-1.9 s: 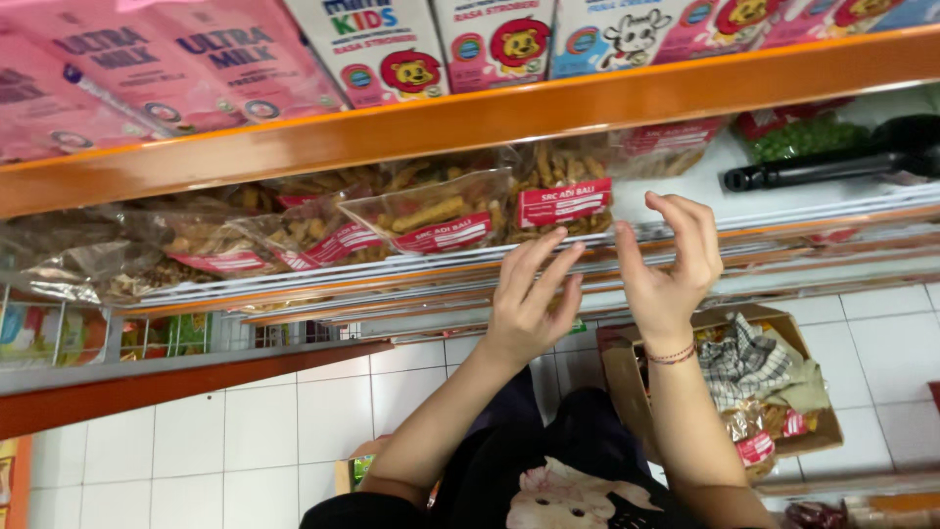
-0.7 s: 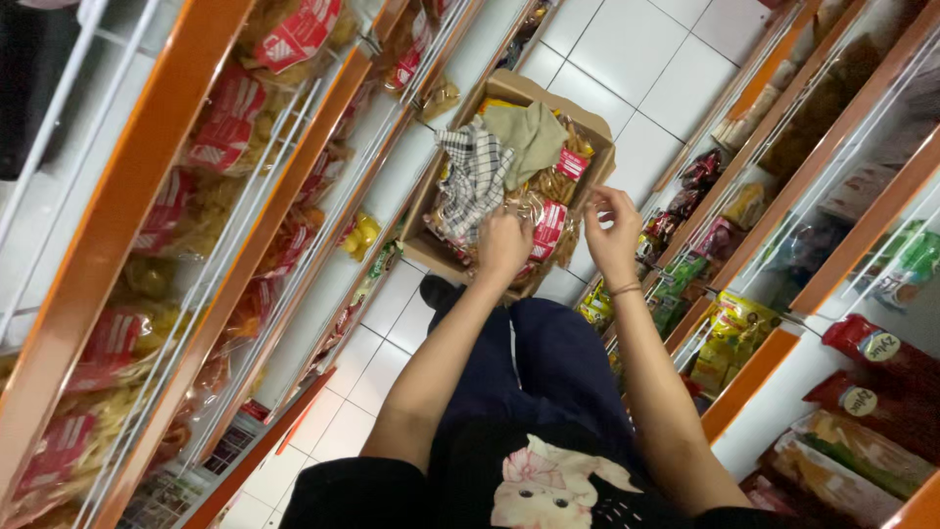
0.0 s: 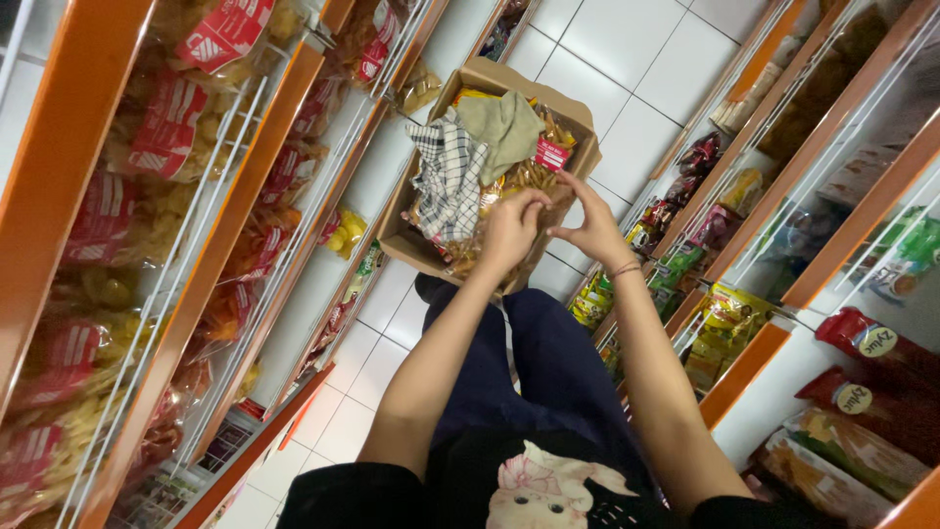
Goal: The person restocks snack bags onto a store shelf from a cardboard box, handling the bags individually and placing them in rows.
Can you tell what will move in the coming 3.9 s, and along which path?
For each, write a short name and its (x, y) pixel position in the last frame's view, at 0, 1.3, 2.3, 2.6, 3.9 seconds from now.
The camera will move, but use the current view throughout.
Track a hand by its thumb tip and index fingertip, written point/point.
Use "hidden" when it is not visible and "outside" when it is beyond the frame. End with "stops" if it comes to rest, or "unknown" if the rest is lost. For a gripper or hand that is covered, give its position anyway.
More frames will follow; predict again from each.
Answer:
clear snack bag with red label: (526, 198) (301, 328) outside outside outside
left hand: (538, 201)/(546, 199) (297, 436)/(182, 367) outside outside outside
right hand: (548, 229)/(564, 163) (382, 337)/(361, 283) outside outside outside

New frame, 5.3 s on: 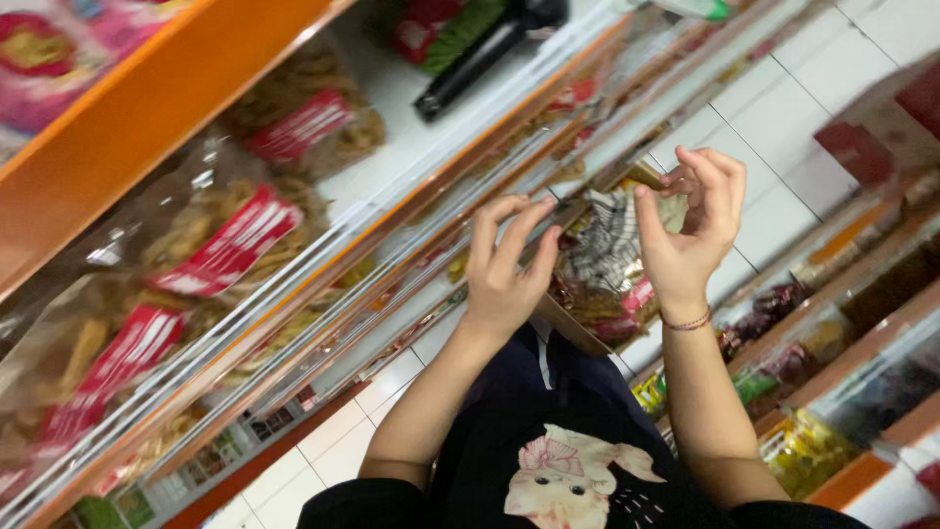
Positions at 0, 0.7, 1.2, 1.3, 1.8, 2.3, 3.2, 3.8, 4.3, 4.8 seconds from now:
clear snack bag with red label: (676, 254) (676, 254) (676, 254) (668, 240) (673, 240) (697, 255) (698, 243) (700, 232) (690, 196) (675, 209)
olive green cloth: (668, 213) (668, 213) (668, 213) (668, 213) (668, 213) (668, 213) (713, 210) (704, 159) (684, 246) (621, 212)
left hand: (554, 229)/(546, 201) (647, 281)/(638, 256) (636, 267)/(631, 246) (635, 267)/(630, 242) (651, 266)/(643, 266) (661, 250)/(663, 248) (688, 279)/(723, 227) (674, 218)/(674, 159) (638, 290)/(667, 275) (631, 262)/(604, 224)
right hand: (641, 186)/(680, 154) (700, 274)/(710, 258) (686, 274)/(691, 261) (684, 277)/(688, 264) (674, 273)/(692, 254) (702, 262)/(691, 252) (716, 256)/(688, 236) (716, 222)/(677, 205) (754, 190)/(715, 159) (732, 194)/(703, 167)

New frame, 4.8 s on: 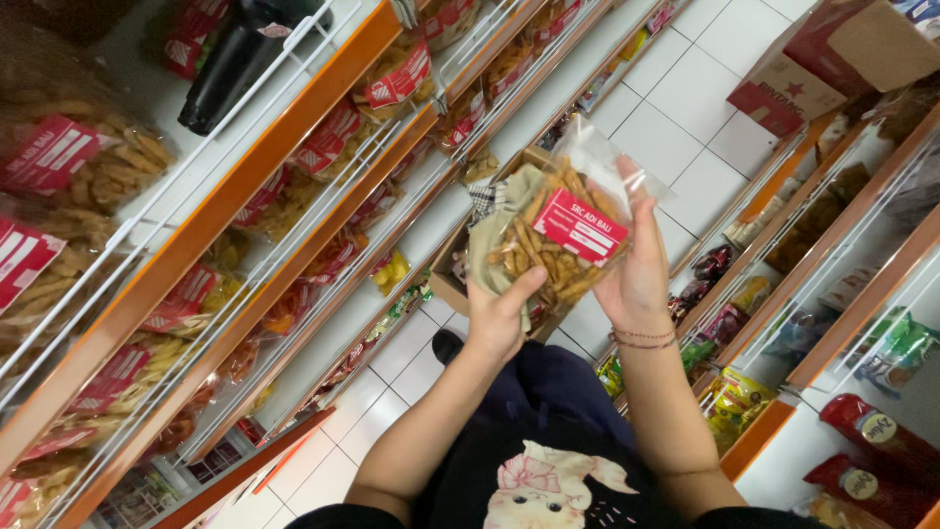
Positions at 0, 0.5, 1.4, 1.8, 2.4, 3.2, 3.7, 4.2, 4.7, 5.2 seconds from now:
clear snack bag with red label: (573, 228) (597, 218) (612, 222) (646, 252) (624, 277) (584, 278) (547, 278) (559, 230) (546, 235) hidden
olive green cloth: (502, 235) (554, 286) (594, 260) (545, 218) (550, 202) stops
black and white checkered cloth: (485, 201) (485, 201) (485, 201) (485, 201) (485, 201) (542, 242) (482, 227) (473, 273) (486, 253) (496, 233)
left hand: (540, 275)/(514, 226) (544, 317)/(573, 294) (577, 302)/(610, 291) (537, 254)/(532, 222) (548, 244)/(532, 211) (541, 291)/(523, 229) (513, 269)/(504, 235) (457, 253)/(468, 242) (522, 304)/(488, 259) (558, 309)/(558, 275)
right hand: (651, 197)/(625, 159) (656, 203)/(609, 173) (683, 199)/(632, 165) (720, 235)/(688, 205) (676, 257)/(647, 243) (582, 241)/(556, 221) (579, 244)/(529, 214) (660, 212)/(623, 161) (570, 227)/(574, 164) (576, 223)/(530, 212)

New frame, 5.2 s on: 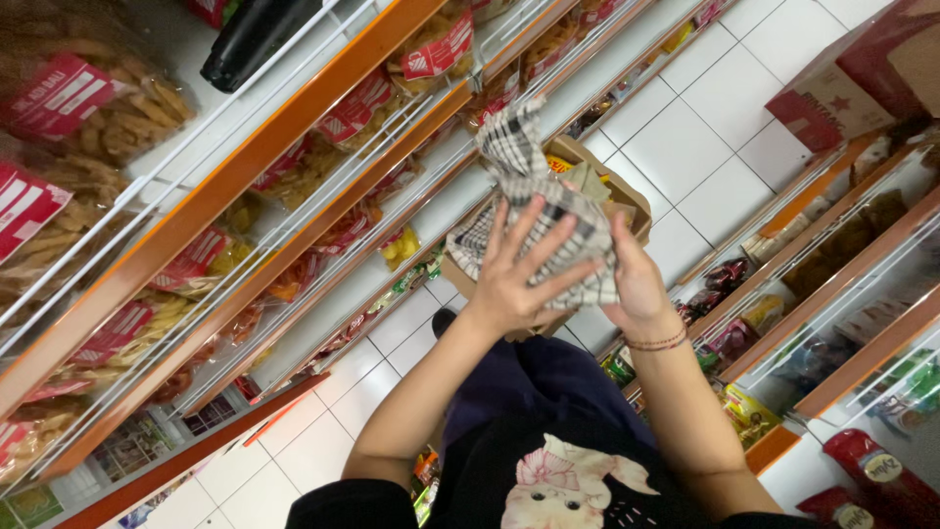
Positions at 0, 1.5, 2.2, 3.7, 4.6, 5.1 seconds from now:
clear snack bag with red label: hidden (582, 228) (214, 294) outside (20, 157) (20, 157)
black and white checkered cloth: (540, 220) (527, 236) stops
left hand: (595, 300)/(603, 264) (535, 265)/(534, 223) (242, 333)/(168, 300) (121, 199)/(61, 184) (291, 211)/(237, 184) (514, 233)/(517, 217)
right hand: (617, 216)/(569, 204) (601, 254)/(604, 192) (347, 262)/(331, 220) (250, 108)/(236, 69) (371, 106)/(363, 75) (624, 219)/(637, 205)

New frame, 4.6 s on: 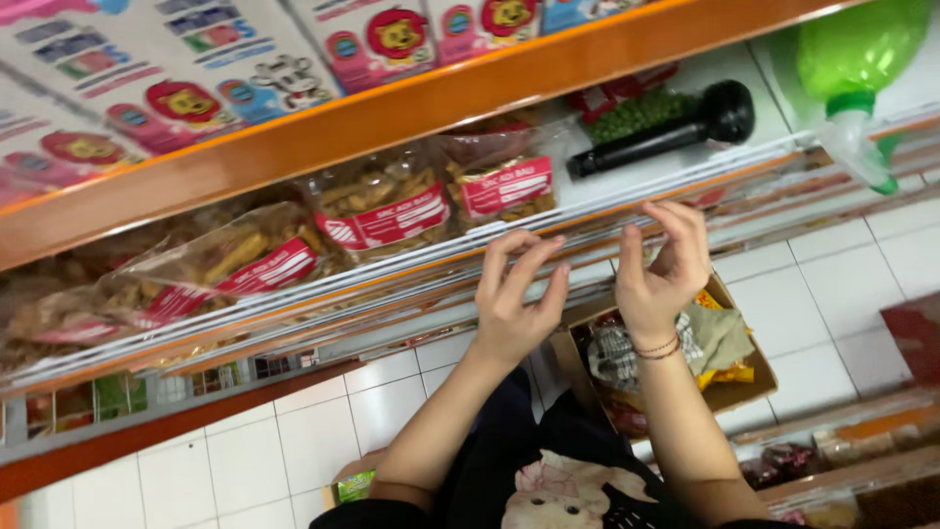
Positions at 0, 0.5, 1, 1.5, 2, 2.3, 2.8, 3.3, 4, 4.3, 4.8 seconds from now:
clear snack bag with red label: (690, 397) (690, 397) (681, 402) (676, 402) (705, 388) (717, 377) (745, 320) (686, 275) (570, 178) (561, 171) (557, 174)
left hand: (563, 265)/(558, 239) (667, 334)/(675, 322) (680, 401)/(680, 389) (667, 387)/(665, 379) (712, 377)/(718, 372) (742, 360)/(736, 353) (715, 357)/(708, 318) (639, 326)/(620, 287) (531, 229)/(508, 208) (533, 231)/(498, 206) (523, 227)/(498, 206)
right hand: (631, 219)/(645, 202) (751, 354)/(765, 345) (747, 398)/(751, 389) (706, 405)/(711, 388) (695, 403)/(708, 377) (699, 389)/(706, 373) (736, 361)/(744, 328) (686, 323)/(702, 288) (591, 207)/(607, 184) (586, 211)/(602, 186) (585, 208)/(600, 182)

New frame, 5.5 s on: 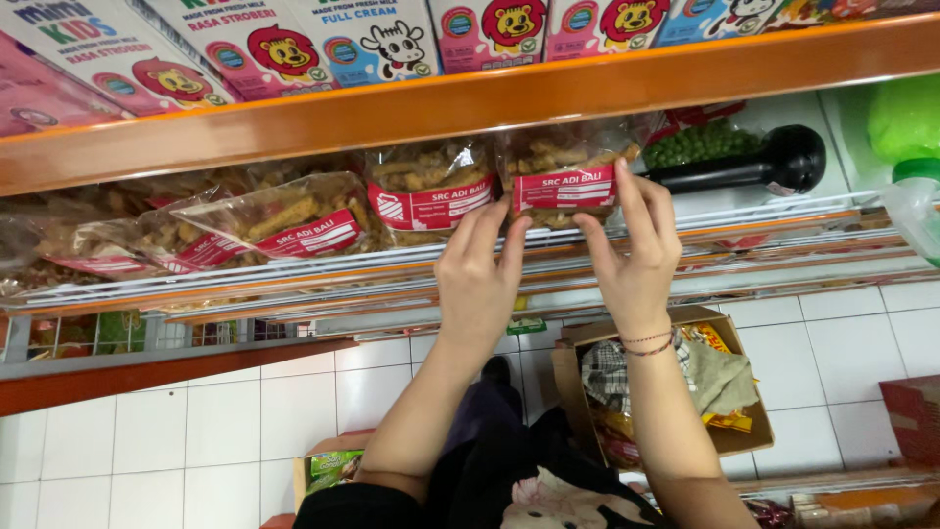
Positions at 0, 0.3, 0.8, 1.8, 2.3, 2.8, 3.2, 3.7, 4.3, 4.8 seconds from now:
clear snack bag with red label: (564, 176) (559, 179) (560, 184) (439, 212) stops
clear snack bag with red label: (620, 447) (620, 447) (620, 447) (620, 447) (620, 447) (651, 420) (668, 437) (699, 454) (727, 433) (794, 411)
olive green cloth: (721, 379) (721, 379) (721, 379) (721, 379) (721, 379) (721, 379) (710, 337) (695, 344) (800, 356) (770, 421)
left hand: (525, 220)/(506, 204) (517, 220)/(491, 196) (518, 228)/(505, 175) (667, 361)/(681, 351) (661, 421)/(662, 408) (656, 410)/(661, 409) (686, 370)/(687, 353) (674, 362)/(676, 341) (749, 399)/(751, 350) (710, 466)/(727, 433)
right hand: (578, 214)/(623, 158) (575, 220)/(611, 152) (569, 222)/(610, 155) (732, 379)/(745, 367) (729, 430)/(734, 420) (654, 428)/(664, 399) (678, 435)/(681, 432) (738, 456)/(720, 439) (757, 430)/(724, 398) (869, 442)/(839, 394)

